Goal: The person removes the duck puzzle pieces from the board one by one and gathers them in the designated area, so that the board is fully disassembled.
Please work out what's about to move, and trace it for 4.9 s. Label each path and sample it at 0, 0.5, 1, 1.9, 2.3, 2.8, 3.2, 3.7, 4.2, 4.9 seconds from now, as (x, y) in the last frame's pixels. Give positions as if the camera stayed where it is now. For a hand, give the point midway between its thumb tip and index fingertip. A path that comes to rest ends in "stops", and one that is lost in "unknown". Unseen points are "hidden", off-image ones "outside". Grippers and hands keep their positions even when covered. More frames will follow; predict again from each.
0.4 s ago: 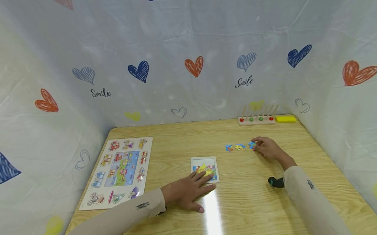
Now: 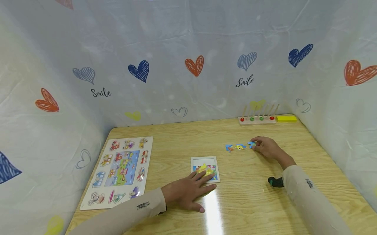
right hand: (250, 144) (250, 145) (250, 145) (244, 145) (231, 148) (218, 156) (208, 161) (201, 168) (200, 170) (199, 171)

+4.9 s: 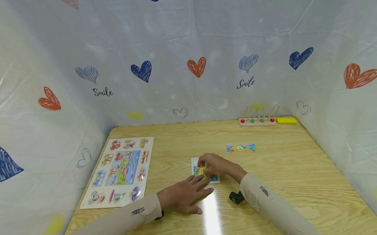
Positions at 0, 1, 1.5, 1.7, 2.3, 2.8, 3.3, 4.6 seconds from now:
blue, orange and yellow puzzle piece: (197, 169) (198, 168) (198, 168) (198, 168) (202, 163) (206, 161) (211, 159) (225, 160)
right hand: (200, 171) (198, 170) (197, 172) (197, 173) (201, 166) (204, 163) (210, 160) (224, 161)

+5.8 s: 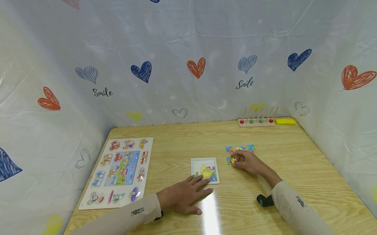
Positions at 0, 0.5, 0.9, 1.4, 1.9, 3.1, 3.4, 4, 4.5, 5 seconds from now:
right hand: (231, 162) (231, 161) (232, 161) (232, 161) (229, 159) (207, 167) (205, 167) stops

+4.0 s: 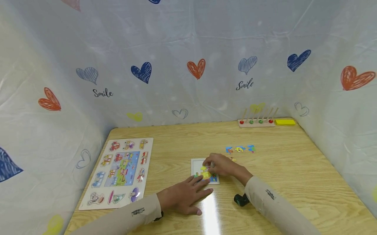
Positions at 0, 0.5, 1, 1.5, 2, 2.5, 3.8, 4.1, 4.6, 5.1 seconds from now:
yellow puzzle piece: (204, 170) (205, 169) (206, 168) (206, 169) (207, 168) (211, 164) (225, 164) (229, 163) (235, 162) (241, 161)
right hand: (204, 169) (205, 168) (204, 168) (204, 172) (205, 170) (208, 164) (223, 163) (227, 162) (234, 162) (240, 160)

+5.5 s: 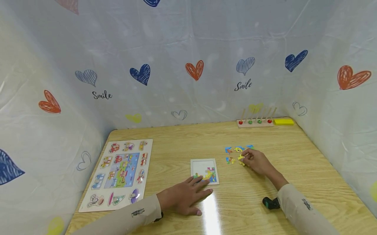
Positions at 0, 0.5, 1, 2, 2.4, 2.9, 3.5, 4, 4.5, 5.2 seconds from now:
right hand: (240, 159) (240, 159) (240, 161) (232, 158) (218, 165) (210, 170) stops

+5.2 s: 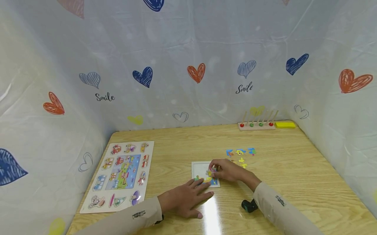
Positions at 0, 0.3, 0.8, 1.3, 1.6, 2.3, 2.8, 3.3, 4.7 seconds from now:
pink and blue puzzle piece: (211, 172) (213, 170) (218, 168) (226, 166) (231, 165) (242, 163) (250, 161) (253, 162) (255, 162)
right hand: (209, 173) (211, 172) (215, 169) (224, 166) (229, 164) (240, 163) (249, 161) (253, 161) (252, 160)

